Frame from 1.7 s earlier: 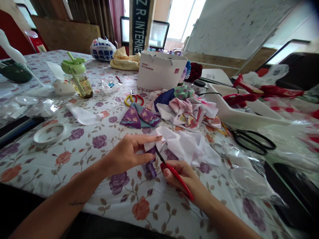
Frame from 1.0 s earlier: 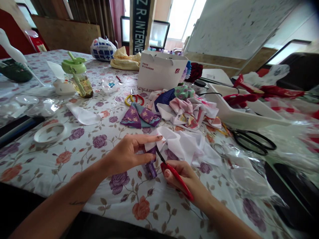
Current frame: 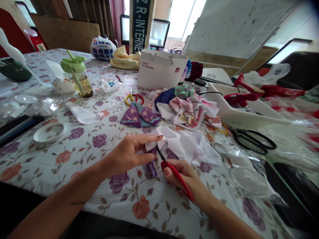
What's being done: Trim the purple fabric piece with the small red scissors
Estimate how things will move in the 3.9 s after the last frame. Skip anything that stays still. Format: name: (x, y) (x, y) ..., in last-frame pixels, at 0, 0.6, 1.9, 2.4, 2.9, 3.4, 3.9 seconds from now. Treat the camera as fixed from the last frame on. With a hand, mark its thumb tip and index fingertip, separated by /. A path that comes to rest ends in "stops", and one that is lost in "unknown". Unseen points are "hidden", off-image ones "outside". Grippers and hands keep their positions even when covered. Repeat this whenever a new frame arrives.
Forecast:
small red-handled scissors: (171, 169) (172, 169) (182, 157) (198, 150) (202, 149) (193, 152) (183, 159)
white fabric piece with purple trim: (173, 147) (173, 146) (178, 155) (175, 144) (179, 151) (182, 147) (182, 148)
left hand: (159, 157)/(164, 136) (158, 157)/(163, 135) (173, 153)/(171, 146) (180, 111)/(179, 104) (178, 147)/(179, 135) (174, 156)/(168, 147) (172, 156)/(161, 146)
right hand: (161, 167)/(173, 180) (160, 168)/(173, 179) (166, 165)/(176, 160) (177, 155)/(187, 154) (178, 158)/(189, 152) (173, 160)/(182, 157) (166, 164)/(173, 162)

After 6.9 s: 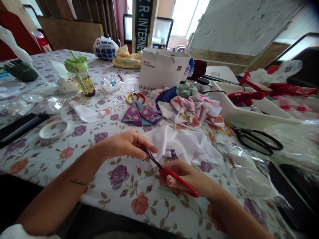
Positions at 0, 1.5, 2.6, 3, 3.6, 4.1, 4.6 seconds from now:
right hand: (163, 179)/(165, 188) (162, 180)/(174, 186) (162, 174)/(173, 182) (163, 172)/(172, 183) (162, 174)/(171, 184) (162, 174)/(174, 184) (162, 173)/(174, 183)

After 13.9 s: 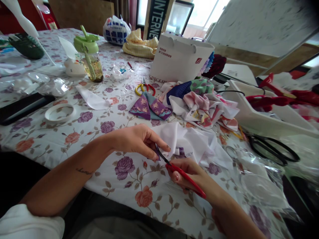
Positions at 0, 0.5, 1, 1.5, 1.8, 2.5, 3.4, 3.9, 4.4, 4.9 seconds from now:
small red-handled scissors: (177, 170) (177, 170) (176, 170) (176, 170) (187, 164) (201, 151) (183, 140) (179, 138) (189, 139) (196, 135)
white fabric piece with purple trim: (181, 143) (181, 143) (180, 143) (181, 142) (182, 141) (187, 140) (196, 135) (188, 135) (194, 134) (197, 135)
left hand: (159, 161)/(170, 151) (158, 161)/(170, 151) (157, 162)/(170, 153) (156, 158)/(169, 148) (155, 138)/(162, 126) (163, 136)/(165, 117) (174, 142)/(174, 124) (161, 114)/(159, 120) (171, 135)/(169, 136) (172, 141)/(168, 143)
right hand: (169, 173)/(182, 181) (168, 174)/(181, 182) (167, 174)/(183, 181) (169, 175)/(182, 182) (181, 163)/(184, 175) (186, 154)/(192, 157) (163, 150)/(173, 141) (158, 142)/(170, 143) (168, 137)/(179, 141) (177, 133)/(184, 136)

